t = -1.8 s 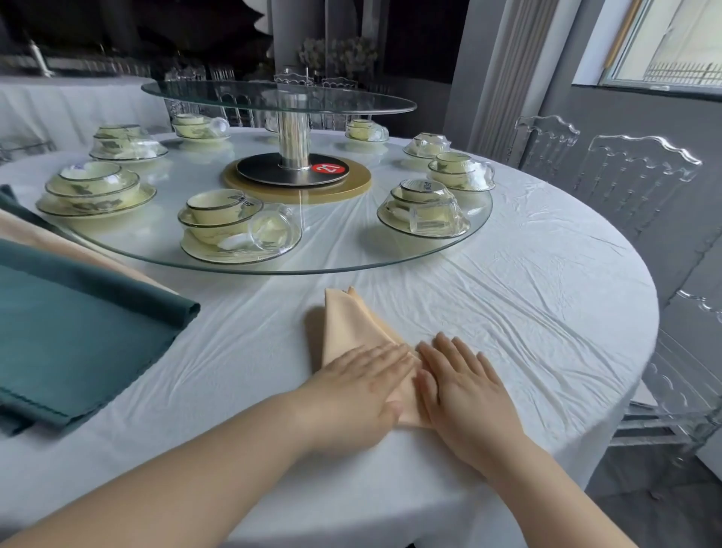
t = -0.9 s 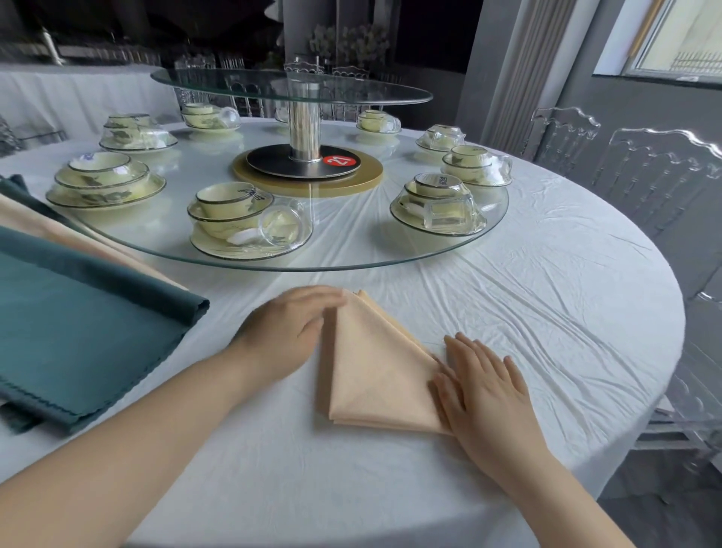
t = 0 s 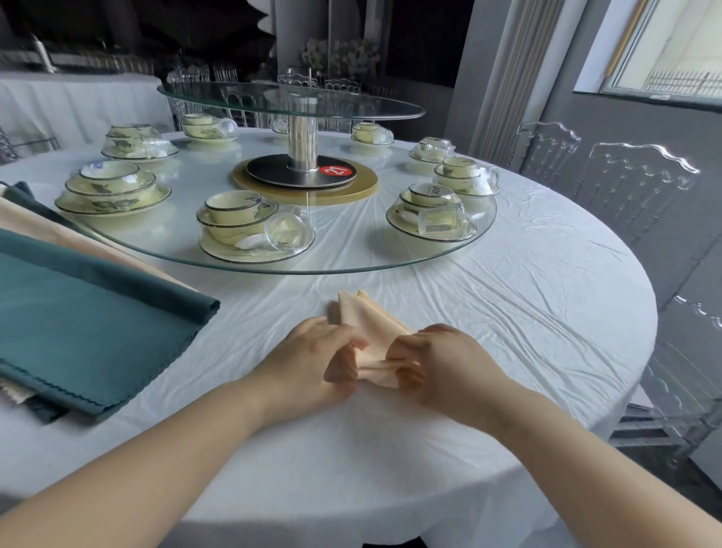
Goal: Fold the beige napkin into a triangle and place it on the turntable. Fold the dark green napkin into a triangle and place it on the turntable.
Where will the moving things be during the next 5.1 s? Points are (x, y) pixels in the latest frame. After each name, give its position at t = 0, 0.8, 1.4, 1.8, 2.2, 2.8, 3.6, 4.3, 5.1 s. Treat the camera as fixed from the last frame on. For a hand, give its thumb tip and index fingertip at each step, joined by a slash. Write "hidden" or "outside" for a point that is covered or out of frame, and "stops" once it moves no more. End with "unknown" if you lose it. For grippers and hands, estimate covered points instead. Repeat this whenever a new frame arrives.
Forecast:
beige cloth napkin: (375, 339) (374, 338) (362, 308) (353, 212) (324, 202) (313, 184) (319, 181) (291, 186) (291, 186)
dark green cloth napkin: (73, 316) (73, 316) (73, 316) (73, 316) (73, 316) (73, 316) (73, 316) (73, 316) (16, 302)
left hand: (362, 379)/(376, 346) (383, 320)/(368, 331) (323, 273)/(333, 269) (318, 274)/(323, 243) (313, 285)/(325, 279) (308, 282)/(331, 248) (312, 282)/(326, 247) (309, 273)/(321, 261) (88, 367)/(100, 354)
right hand: (398, 373)/(396, 382) (393, 257)/(407, 259) (406, 244)/(403, 238) (377, 165)/(372, 161) (344, 170)/(351, 162) (343, 218)/(364, 218) (351, 213)/(366, 216) (335, 309)/(339, 292) (332, 317)/(335, 307)

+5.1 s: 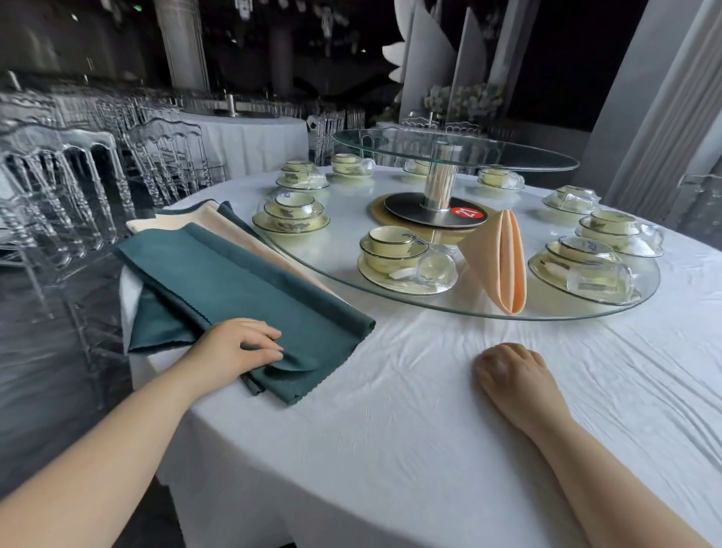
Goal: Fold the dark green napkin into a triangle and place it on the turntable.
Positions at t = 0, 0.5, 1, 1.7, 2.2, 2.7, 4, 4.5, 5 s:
dark green cloth napkin: (243, 296) (240, 321) (266, 348) (332, 368) (555, 455) (462, 399) (445, 440) (450, 422) (438, 420)
left hand: (279, 357)/(291, 349) (379, 280)/(379, 287) (356, 310)/(354, 293) (324, 276)/(338, 279) outside/(537, 89) (399, 249)/(375, 269) (449, 394)/(449, 349) (463, 367)/(442, 367) (467, 343)/(456, 338)
right hand: (476, 360)/(477, 350) (373, 324)/(401, 269) (443, 250)/(436, 257) (534, 243)/(529, 258) outside (568, 234)/(616, 257) (662, 464)/(693, 470) (658, 385)/(678, 395) (597, 410)/(595, 392)

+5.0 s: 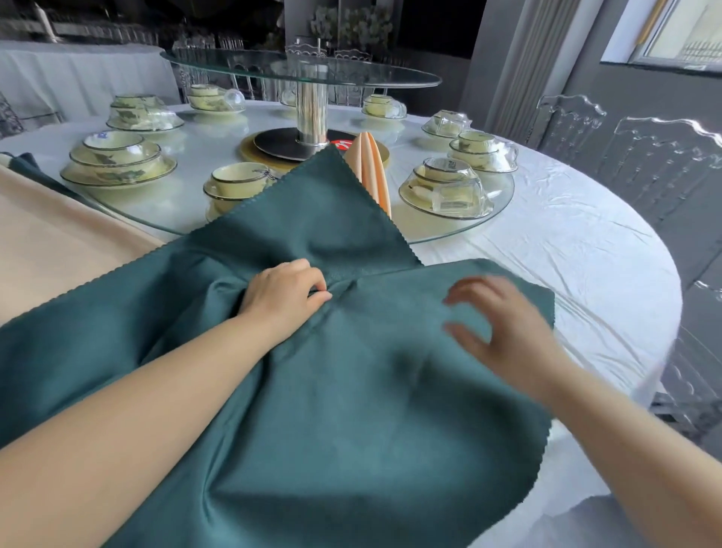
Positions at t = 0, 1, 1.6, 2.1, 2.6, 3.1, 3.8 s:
dark green cloth napkin: (310, 362) (278, 402) (283, 366) (273, 356) (239, 372) (281, 328) (297, 296)
left hand: (332, 278)/(324, 276) (293, 500)/(291, 470) (281, 351)/(284, 361) (284, 395)/(285, 373) (205, 455)/(195, 496) (213, 273)/(212, 273) (258, 272)/(263, 255)
right hand: (439, 319)/(441, 302) outside/(390, 538) outside/(330, 475) (334, 465)/(335, 459) (387, 340)/(403, 379) (346, 292)/(351, 257) (360, 200)/(360, 193)

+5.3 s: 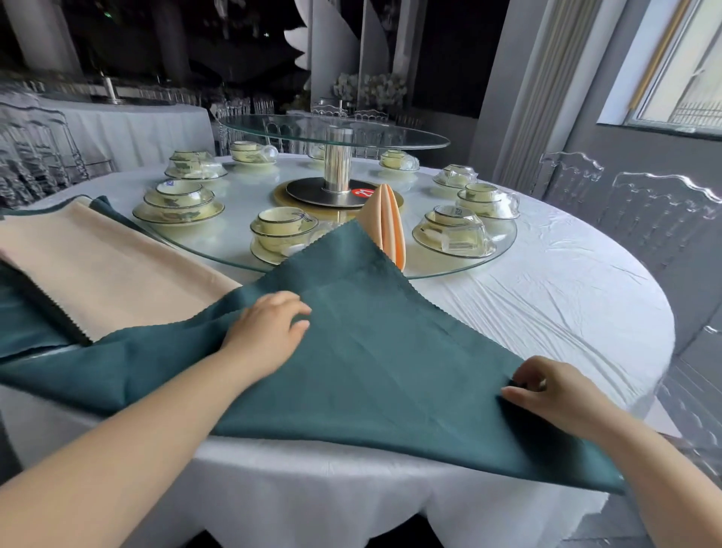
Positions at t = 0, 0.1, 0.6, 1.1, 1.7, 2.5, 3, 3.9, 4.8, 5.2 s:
dark green cloth napkin: (344, 362) (344, 359) (352, 346) (358, 342) (352, 328) (353, 326) (345, 337) (348, 366) (319, 364) (326, 356)
left hand: (311, 310)/(314, 296) (297, 303)/(295, 281) (272, 272)/(263, 268) (354, 329)/(359, 296) (364, 375)/(369, 323) (390, 363)/(382, 343) (380, 402)/(374, 415) (377, 410)/(399, 353) (388, 390)/(404, 337) (388, 398)/(403, 336)
right hand: (493, 387)/(511, 384) (489, 382)/(508, 383) (483, 324)/(486, 328) (470, 313)/(471, 317) (380, 389)/(372, 397) (580, 391)/(582, 363) (642, 437)/(611, 414) (466, 273)/(470, 283) (388, 256)/(394, 249) (413, 368)/(403, 362)

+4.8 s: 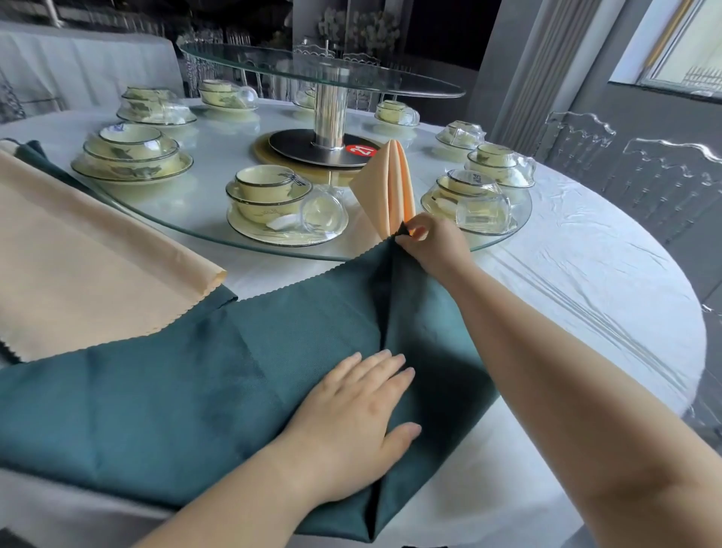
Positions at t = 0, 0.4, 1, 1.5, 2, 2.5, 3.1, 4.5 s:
dark green cloth napkin: (316, 367) (329, 369) (333, 373) (308, 396) (312, 404) (347, 397) (386, 371) (390, 358)
left hand: (417, 426)/(424, 340) (418, 437)/(422, 339) (429, 418)/(420, 355) (189, 510)/(225, 425) outside (196, 347)/(198, 341) (377, 246)/(370, 217) (414, 424)/(393, 348)
right hand: (398, 232)/(404, 223) (441, 386)/(422, 371) (490, 343)/(485, 336) (369, 531)/(356, 517) outside/(399, 527) (448, 348)/(436, 337) (452, 340)/(435, 330) (419, 353)/(408, 334)

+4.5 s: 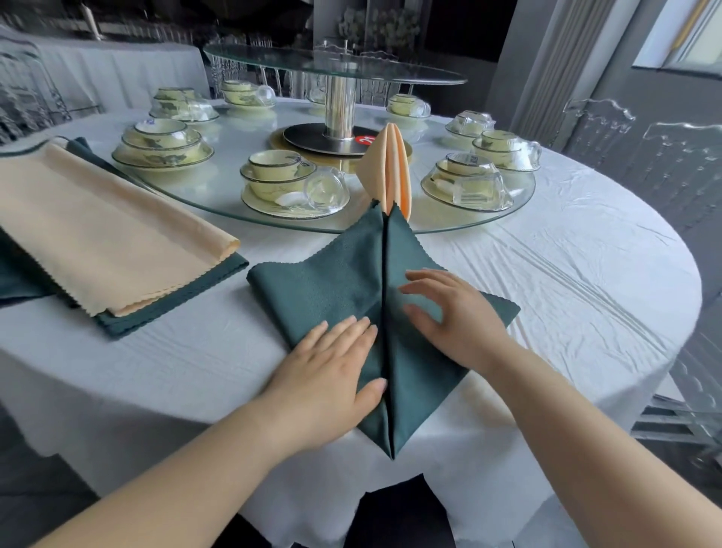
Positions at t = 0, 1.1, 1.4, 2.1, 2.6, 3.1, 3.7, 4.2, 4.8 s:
dark green cloth napkin: (378, 311) (375, 305) (375, 308) (378, 314) (378, 315) (379, 313) (379, 303) (380, 306) (398, 281)
left hand: (392, 358)/(379, 300) (398, 379)/(388, 367) (382, 392)/(385, 373) (399, 416)/(392, 385) (383, 392)/(394, 372) (336, 405)/(389, 361) (344, 384)/(378, 343) (364, 403)/(380, 355) (394, 168)/(379, 207)
right hand: (401, 305)/(396, 293) (375, 303)/(394, 304) (375, 306)/(393, 315) (401, 363)/(385, 327) (497, 285)/(494, 257) (468, 351)/(447, 341) (454, 354)/(411, 346) (437, 338)/(407, 323) (467, 221)/(480, 256)

